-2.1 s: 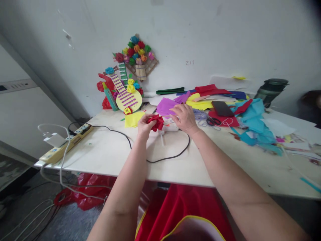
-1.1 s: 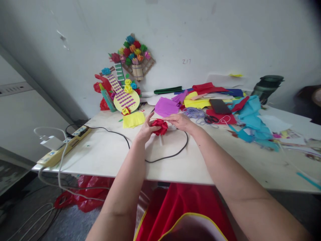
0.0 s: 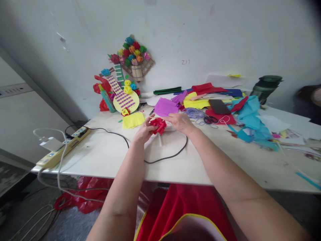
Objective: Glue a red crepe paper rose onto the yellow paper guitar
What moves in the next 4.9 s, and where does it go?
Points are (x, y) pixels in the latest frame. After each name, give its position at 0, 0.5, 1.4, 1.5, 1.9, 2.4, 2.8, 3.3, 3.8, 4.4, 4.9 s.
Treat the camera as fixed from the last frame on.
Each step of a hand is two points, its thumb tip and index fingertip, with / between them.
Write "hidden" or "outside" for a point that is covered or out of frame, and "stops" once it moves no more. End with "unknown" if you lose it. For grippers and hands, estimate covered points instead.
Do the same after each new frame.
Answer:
red crepe paper rose: (159, 126) (158, 126) (159, 126) (160, 126) (161, 128) (160, 127) (159, 126) (160, 126) (155, 123) stops
long wooden stick: (162, 117) (162, 117) (164, 119) (164, 119) (165, 120) (165, 119) (164, 118) (165, 119) (166, 119) stops
left hand: (157, 128)/(155, 115) (157, 128)/(155, 115) (159, 129)/(158, 118) (160, 129)/(158, 118) (160, 131)/(160, 119) (159, 129)/(159, 120) (158, 129)/(157, 119) (159, 130)/(158, 118) (156, 126)/(153, 117) (153, 123)/(150, 117) (154, 124)/(152, 118)
right hand: (170, 120)/(162, 118) (168, 120)/(161, 118) (164, 120)/(162, 120) (164, 121)/(162, 120) (165, 121)/(163, 120) (166, 121)/(163, 119) (167, 120)/(162, 117) (167, 120)/(162, 117) (169, 119)/(167, 120) (173, 119)/(172, 121) (172, 120)/(172, 124)

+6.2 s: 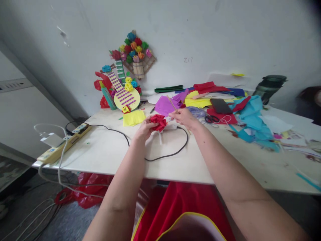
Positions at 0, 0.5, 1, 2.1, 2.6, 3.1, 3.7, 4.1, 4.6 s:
red crepe paper rose: (159, 123) (159, 122) (150, 120) (148, 118) (146, 120) (124, 115) (117, 113) (129, 110) (141, 110)
long wooden stick: (174, 105) (168, 104) (169, 111) (185, 102) (179, 104) (210, 91) hidden hidden hidden
thin wooden skewer: hidden hidden hidden hidden hidden hidden (145, 107) (142, 111) (149, 114)
left hand: (159, 125)/(157, 117) (159, 124)/(157, 118) (151, 120)/(147, 114) (130, 116)/(140, 114) (144, 119)/(140, 116) (123, 114)/(118, 113) (116, 113)/(110, 110) (127, 109)/(123, 105) (140, 110)/(136, 100)
right hand: (169, 115)/(172, 117) (170, 108)/(171, 115) (174, 114)/(174, 118) (185, 106)/(184, 107) (185, 115)/(185, 117) (193, 109)/(191, 110) (149, 115)/(148, 116) (139, 109)/(141, 111) (145, 104)/(144, 106)

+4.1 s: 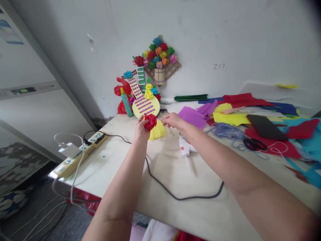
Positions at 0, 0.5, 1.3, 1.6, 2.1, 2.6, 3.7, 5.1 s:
red crepe paper rose: (150, 122) (165, 124) (171, 127) (170, 127) (169, 123) (173, 117) (177, 112) (193, 119)
yellow paper guitar: (144, 103) (144, 103) (144, 103) (144, 103) (144, 103) (143, 103) (149, 97) (168, 114)
thin wooden skewer: (163, 123) (172, 129) hidden hidden hidden (169, 126) (169, 126) hidden
left hand: (149, 121)/(144, 116) (164, 124)/(159, 111) (171, 128)/(171, 111) (170, 128)/(171, 113) (157, 117)/(155, 110) (137, 115)/(134, 115) (143, 108)/(140, 106) (156, 127)/(155, 122)
right hand: (162, 122)/(162, 124) (170, 117)/(169, 120) (173, 123)/(170, 121) (172, 126)/(169, 124) (171, 120)/(170, 119) (176, 115)/(175, 113) (181, 111)/(181, 108) (198, 117)/(197, 113)

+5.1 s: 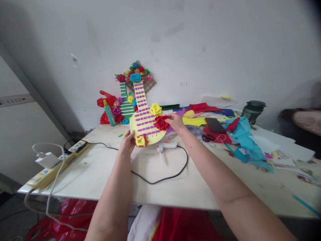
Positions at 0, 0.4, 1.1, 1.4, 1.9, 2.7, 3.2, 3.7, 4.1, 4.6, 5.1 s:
red crepe paper rose: (162, 123) (160, 121) (159, 120) (158, 120) (157, 121) (164, 130) stops
yellow paper guitar: (145, 120) (145, 121) (143, 121) (142, 121) (137, 121) (132, 120) (132, 121) (136, 122) (144, 126) stops
white hot glue gun: (165, 146) (165, 146) (165, 146) (165, 146) (165, 146) (165, 146) (162, 145) (176, 118) (177, 117) (176, 119) (175, 120)
left hand: (135, 131)/(134, 128) (134, 132)/(133, 129) (132, 132)/(131, 129) (131, 132)/(130, 129) (128, 132)/(127, 130) (125, 132)/(123, 130) (124, 133)/(123, 130) (128, 133)/(127, 130) (133, 134)/(132, 132) stops
right hand: (166, 120)/(165, 118) (163, 118)/(162, 116) (162, 117)/(161, 115) (162, 117)/(160, 114) (160, 117)/(159, 114) (167, 126)/(165, 124) (168, 149)/(165, 143) (172, 125)/(174, 124) (173, 123)/(178, 126) (172, 125)/(176, 128) (170, 126)/(174, 129)

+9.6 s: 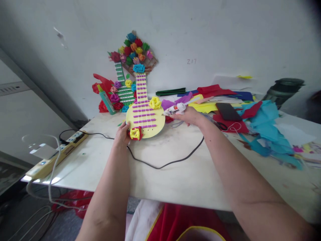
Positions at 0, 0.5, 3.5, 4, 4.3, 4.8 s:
red crepe paper rose: (169, 119) (169, 119) (165, 119) (164, 119) (165, 113) (170, 100)
yellow paper guitar: (144, 112) (141, 112) (133, 100) (132, 100) (133, 100) (142, 104)
white hot glue gun: (177, 108) (179, 106) (109, 130) stops
left hand: (131, 122)/(130, 120) (129, 122)/(129, 119) (125, 115)/(123, 112) (124, 115)/(123, 112) (125, 115)/(124, 112) (131, 116)/(130, 113)
right hand: (171, 116)/(175, 116) (173, 113)/(179, 115) (165, 117)/(165, 115) (163, 119)/(164, 116) (166, 112)/(168, 109) (173, 101)/(173, 95)

